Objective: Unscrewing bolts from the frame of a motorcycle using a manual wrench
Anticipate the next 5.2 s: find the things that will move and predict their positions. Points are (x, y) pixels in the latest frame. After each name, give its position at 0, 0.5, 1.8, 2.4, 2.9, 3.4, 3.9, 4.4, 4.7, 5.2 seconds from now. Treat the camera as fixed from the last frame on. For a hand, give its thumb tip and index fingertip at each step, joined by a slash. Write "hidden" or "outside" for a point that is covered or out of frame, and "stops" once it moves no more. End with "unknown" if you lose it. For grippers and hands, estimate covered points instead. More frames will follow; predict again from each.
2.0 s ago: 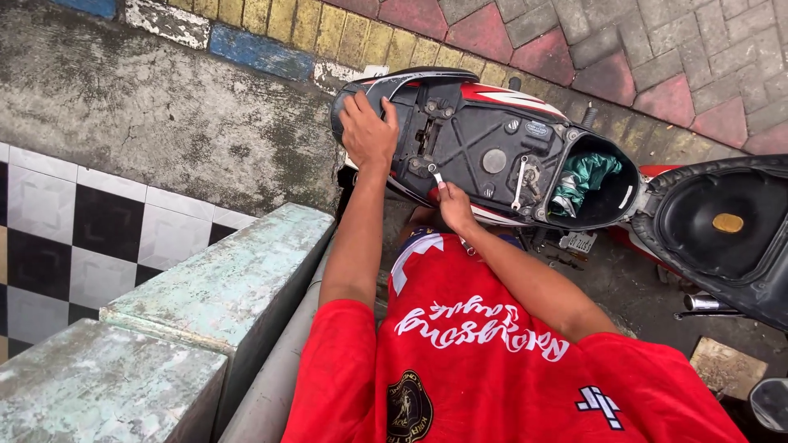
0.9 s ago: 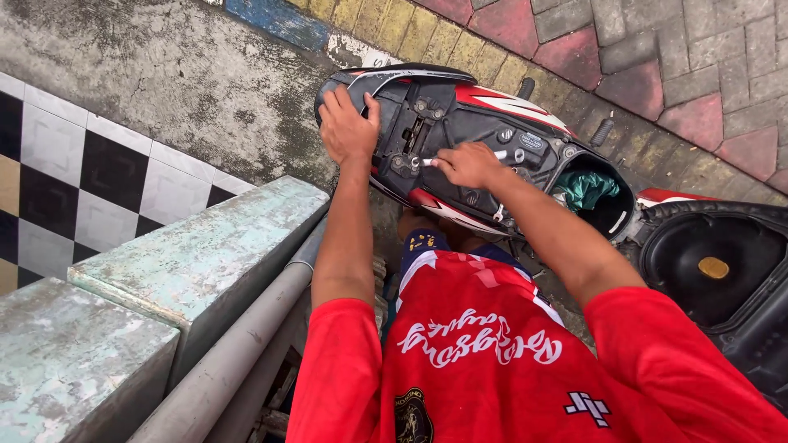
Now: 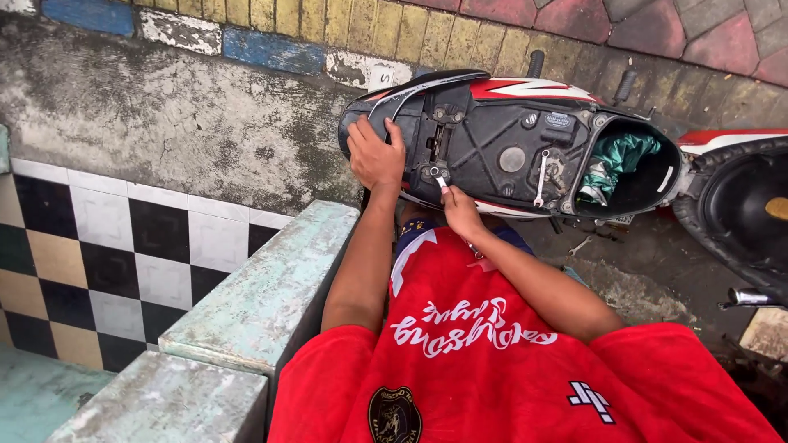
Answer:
long silver ring wrench: (454, 212) (465, 203) (511, 191) (513, 190) (499, 127) (497, 195) (506, 205) (514, 183) (501, 204) (506, 146)
left hand: (386, 120)/(366, 117) (389, 122)/(367, 114) (404, 129)/(380, 108) stops
right hand: (446, 189)/(442, 203) (463, 193)/(459, 209) (475, 168)/(480, 169) (464, 173)/(469, 176) (456, 176)/(462, 170) (470, 174)/(475, 176) (462, 176)/(464, 180) (463, 173)/(470, 178) (462, 177)/(468, 184) (458, 175)/(466, 173)

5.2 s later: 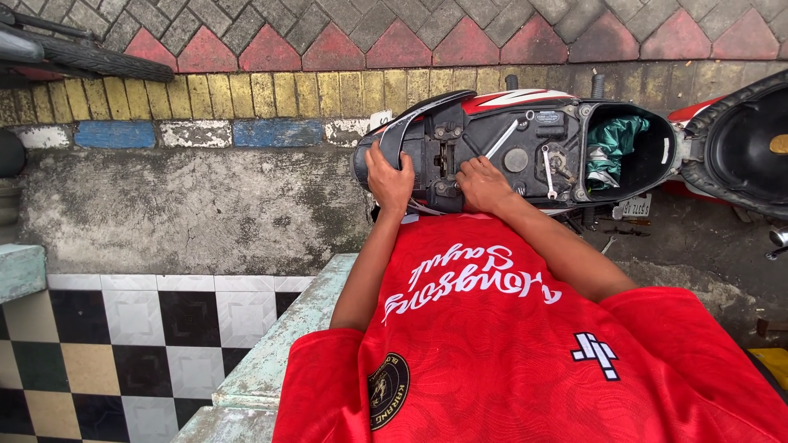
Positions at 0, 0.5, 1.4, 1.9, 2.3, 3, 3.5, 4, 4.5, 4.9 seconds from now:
long silver ring wrench: (495, 148) (503, 201) (488, 190) (497, 200) (500, 149) (496, 200) (507, 176) (487, 190) (493, 199) (499, 149)
right hand: (458, 182)/(465, 179) (463, 183)/(470, 190) (465, 179)/(471, 183) (460, 186)/(467, 192) (461, 181)/(464, 178) (460, 187)/(467, 195) (464, 188)/(465, 183) (465, 180)/(471, 184) (461, 185)/(470, 191) (463, 183)/(464, 179)

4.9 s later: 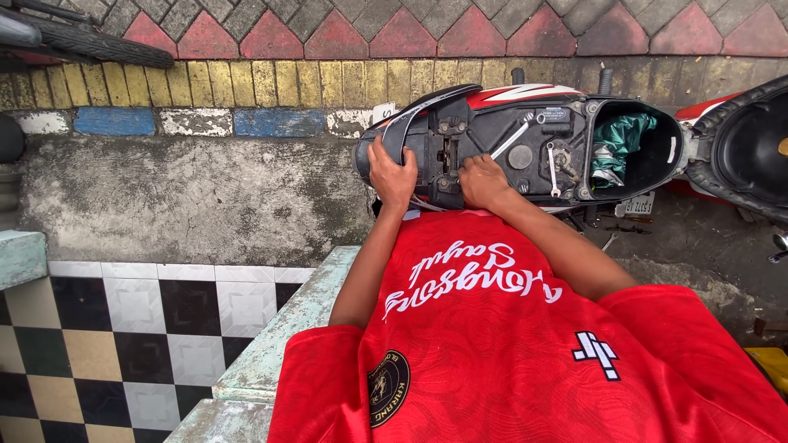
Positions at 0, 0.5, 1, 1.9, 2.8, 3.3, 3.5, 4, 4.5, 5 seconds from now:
long silver ring wrench: (504, 146) (505, 200) (512, 191) (496, 197) (509, 197) (492, 142) (489, 138) (494, 196) (497, 145) (491, 195)
right hand: (467, 181)/(467, 176) (464, 184)/(472, 190) (464, 184)/(470, 191) (462, 185)/(469, 193) (459, 182)/(469, 189) (460, 179)/(464, 176) (459, 181)/(463, 176) (465, 187)/(472, 190) (463, 181)/(466, 179) (464, 186)/(474, 191)

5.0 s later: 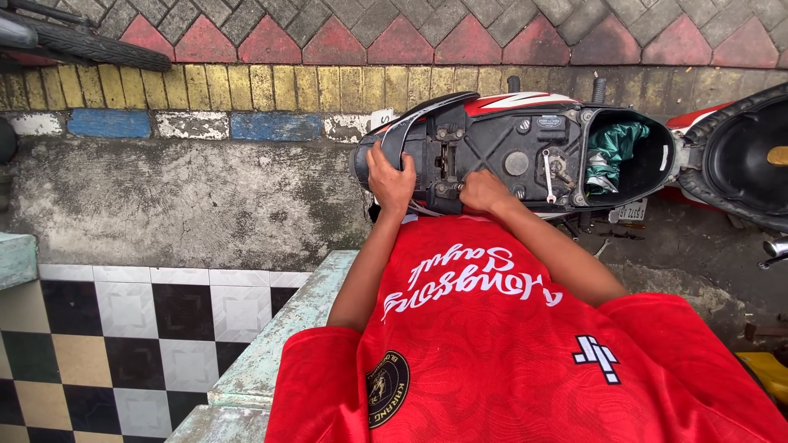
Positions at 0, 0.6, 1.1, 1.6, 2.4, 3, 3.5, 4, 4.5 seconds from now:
long silver ring wrench: (490, 199) (502, 167) (488, 200) (492, 201) (488, 203) (487, 206) (486, 143) (489, 208) (492, 147)
right hand: (464, 190)/(473, 196) (462, 196)/(467, 185) (464, 179)/(472, 185) (462, 193)/(470, 194) (464, 181)/(466, 178) (460, 186)/(464, 187) (454, 180)/(449, 177) (462, 186)/(465, 185) (458, 184)/(451, 180)

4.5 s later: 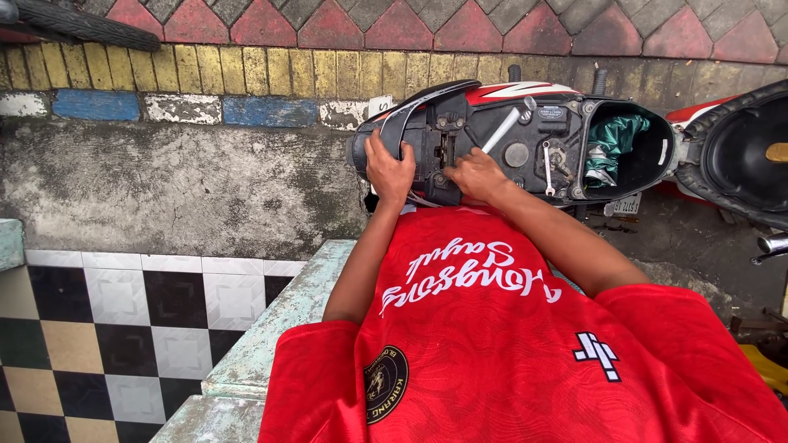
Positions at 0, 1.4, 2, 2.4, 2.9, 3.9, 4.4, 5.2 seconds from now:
long silver ring wrench: (494, 139) (497, 149) (485, 195) (505, 165) (492, 201) (506, 162) (484, 196) (510, 150)

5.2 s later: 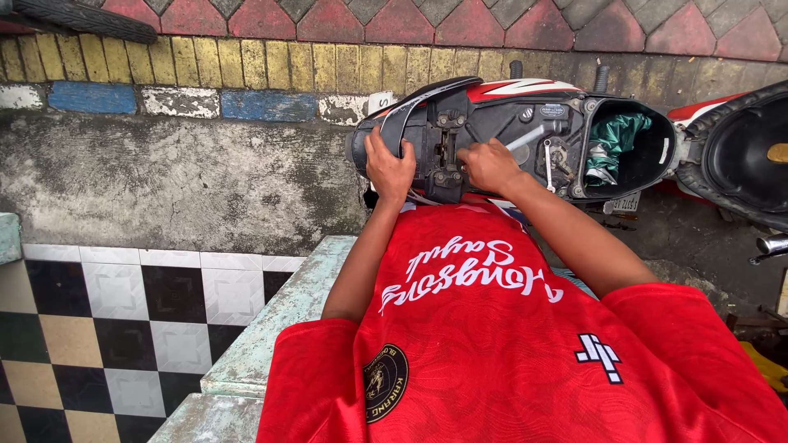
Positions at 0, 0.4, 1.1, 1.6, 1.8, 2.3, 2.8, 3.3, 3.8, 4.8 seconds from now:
long silver ring wrench: (512, 145) (487, 190) (493, 134) (484, 190) (485, 186) (503, 184) (499, 151) (490, 196) (485, 187) (486, 188)
right hand: (468, 165)/(465, 162) (462, 177)/(464, 174) (458, 171)/(452, 170) (460, 177)/(462, 175) (459, 174)/(461, 171) (462, 173)/(456, 166) (464, 172)/(450, 169) (465, 171)/(463, 166) stops

